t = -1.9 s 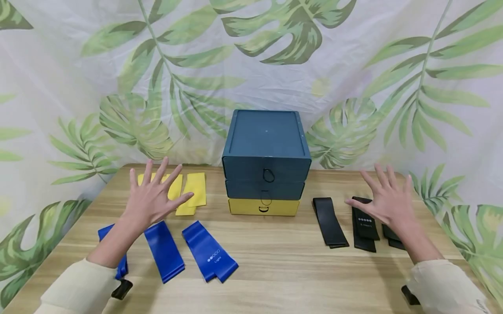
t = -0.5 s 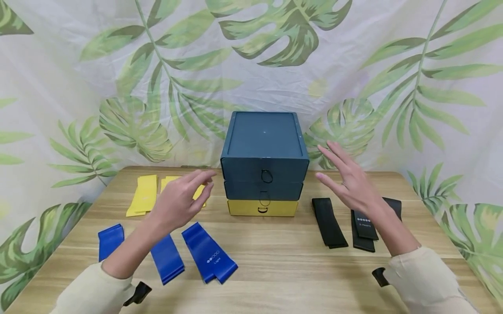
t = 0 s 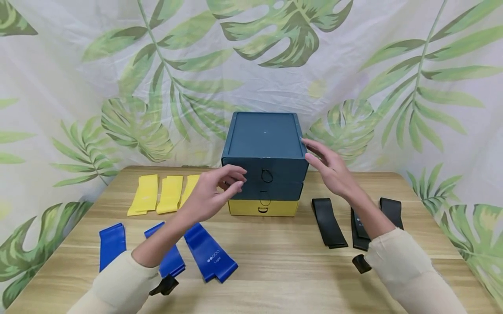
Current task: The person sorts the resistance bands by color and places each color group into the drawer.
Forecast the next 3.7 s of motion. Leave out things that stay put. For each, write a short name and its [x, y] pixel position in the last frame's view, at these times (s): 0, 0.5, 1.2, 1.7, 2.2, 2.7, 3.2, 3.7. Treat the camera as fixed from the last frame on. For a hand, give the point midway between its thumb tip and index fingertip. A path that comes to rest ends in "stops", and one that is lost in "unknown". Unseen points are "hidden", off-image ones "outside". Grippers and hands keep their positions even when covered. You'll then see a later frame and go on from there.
teal plastic drawer with pull loop: [265, 171] [265, 171] [266, 171] [266, 179] [267, 184] [267, 193] [267, 200] [267, 204]
left hand: [231, 179] [250, 182] [255, 187] [255, 194] [255, 202] [254, 215] [254, 225] [250, 229]

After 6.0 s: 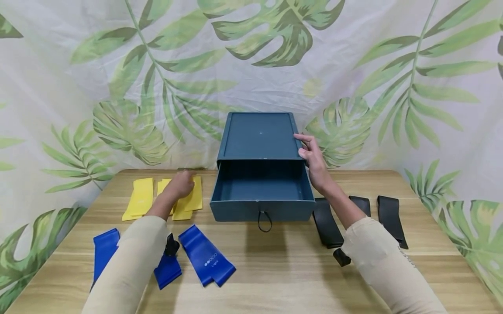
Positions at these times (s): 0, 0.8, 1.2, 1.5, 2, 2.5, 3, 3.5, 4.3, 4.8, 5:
yellow resistance band: hidden hidden [194, 191] [196, 183] [200, 175] [200, 167] [201, 165] [197, 157] [252, 152] [280, 160] [287, 162]

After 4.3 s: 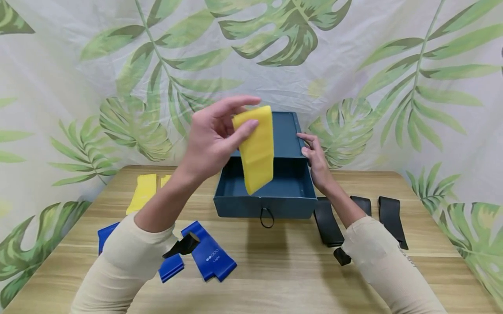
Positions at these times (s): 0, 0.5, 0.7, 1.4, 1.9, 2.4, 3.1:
yellow resistance band: [257, 149] [283, 158] [291, 160] [292, 172] [261, 184] stops
left hand: [244, 115] [274, 131] [279, 133] [280, 153] [244, 170] [234, 173] [231, 167]

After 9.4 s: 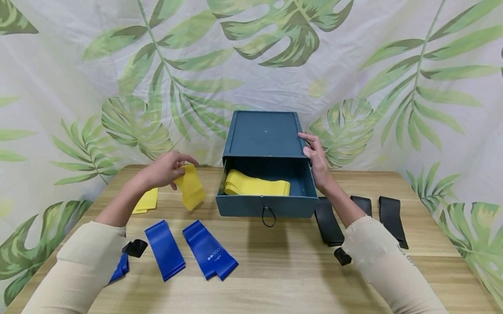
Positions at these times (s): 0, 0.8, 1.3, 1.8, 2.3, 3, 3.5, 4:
yellow resistance band: [190, 187] [202, 183] [205, 180] [208, 175] [208, 167] [253, 155] [291, 161] [291, 171]
left hand: [179, 169] [187, 167] [189, 164] [192, 160] [191, 147] [228, 133] [272, 139] [276, 153]

